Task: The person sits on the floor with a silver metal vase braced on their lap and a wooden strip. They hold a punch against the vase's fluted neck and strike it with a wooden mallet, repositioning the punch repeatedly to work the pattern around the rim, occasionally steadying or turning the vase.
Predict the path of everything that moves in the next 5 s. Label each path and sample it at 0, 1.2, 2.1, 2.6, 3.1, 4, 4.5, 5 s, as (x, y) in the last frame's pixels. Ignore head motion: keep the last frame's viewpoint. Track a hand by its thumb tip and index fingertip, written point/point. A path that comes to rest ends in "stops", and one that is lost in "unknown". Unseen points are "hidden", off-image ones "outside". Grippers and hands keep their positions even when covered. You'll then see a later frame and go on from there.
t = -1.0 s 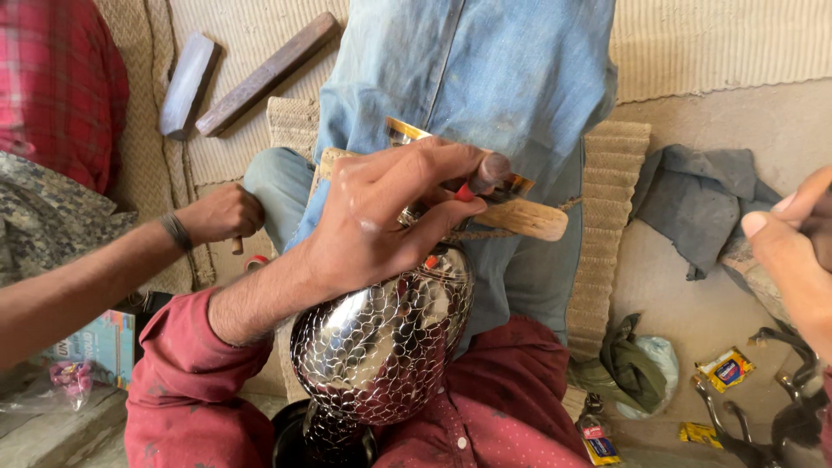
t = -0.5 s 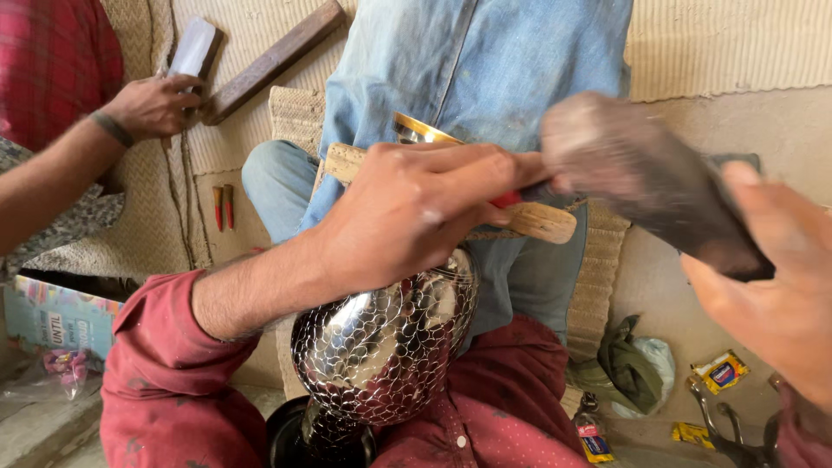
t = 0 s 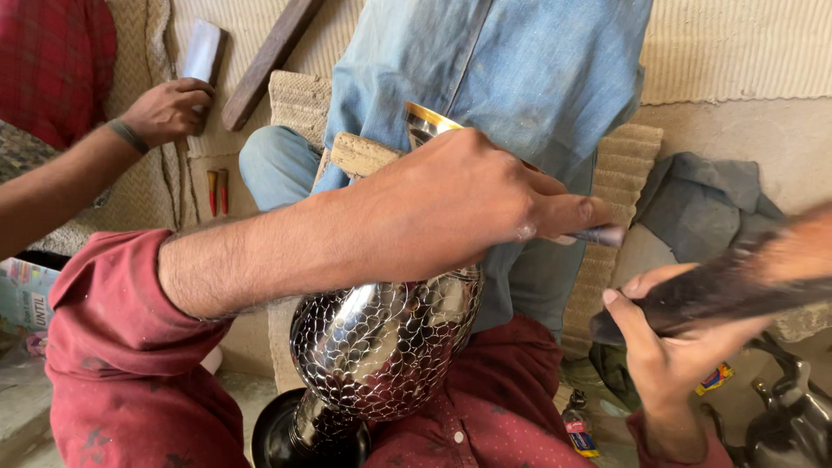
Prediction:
metal punch with red band: (588, 234) (461, 153) (409, 121) (492, 149) (523, 164) (584, 242) (530, 158) (459, 126)
dark wooden mallet: (728, 286) (811, 227) outside (754, 104) (816, 161) (691, 247) outside (813, 53)
left hand: (520, 215)/(619, 200) (444, 184)/(476, 111) (433, 162)/(402, 99) (473, 188)/(469, 130) (505, 198)/(520, 138) (518, 229)/(634, 220) (494, 194)/(541, 126) (462, 175)/(460, 104)
right hand: (615, 284)/(711, 257) (736, 233)/(751, 226) (795, 84)/(809, 66) (821, 201)/outside (778, 237)/(791, 226) (647, 294)/(733, 259) (744, 263)/(784, 246) (824, 179)/(816, 150)

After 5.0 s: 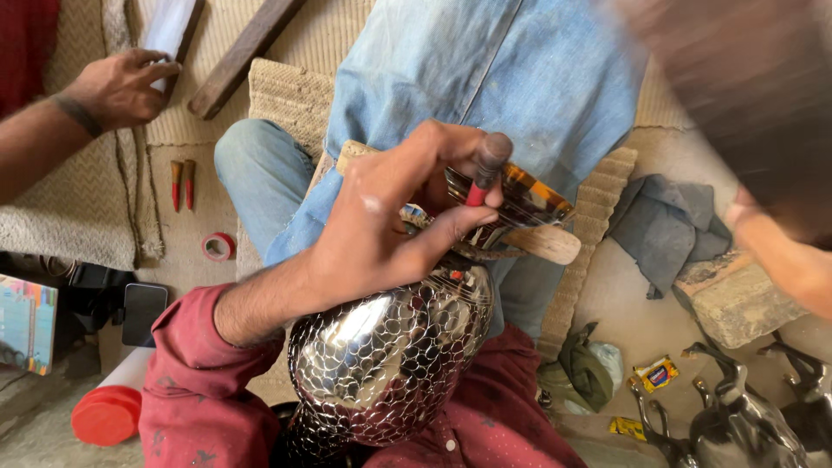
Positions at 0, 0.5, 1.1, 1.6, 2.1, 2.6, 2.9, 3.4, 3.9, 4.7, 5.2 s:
silver patterned metal vase: (395, 331) (395, 331) (397, 329) (395, 355) (393, 353) (393, 362) (390, 383) stops
metal punch with red band: (485, 172) (475, 185) (350, 212) (374, 266) (384, 238) (373, 241) (406, 265) (590, 325) (611, 343) (607, 343) (610, 317)
dark wooden mallet: (747, 110) (639, 138) (547, 343) (527, 349) (527, 342) (536, 340) (709, 389) (636, 308) (691, 348) (705, 326) (676, 293)
left hand: (481, 214)/(492, 155) (478, 212)/(447, 170) (367, 240)/(362, 200) (372, 286)/(386, 256) (381, 263)/(394, 223) (369, 257)/(381, 232) (413, 275)/(419, 252) (549, 324)/(637, 318) (550, 325)/(645, 329) (548, 328)/(642, 325) (529, 294)/(639, 285)
right hand: (750, 216)/(746, 192) (704, 188)/(708, 104) (500, 416)/(524, 332) (500, 429)/(499, 347) (496, 419)/(498, 341) (502, 408)/(510, 328) (588, 348)/(668, 331) (555, 331)/(599, 310) (582, 350)/(651, 338) (618, 332)/(698, 338) (632, 325)/(703, 307)

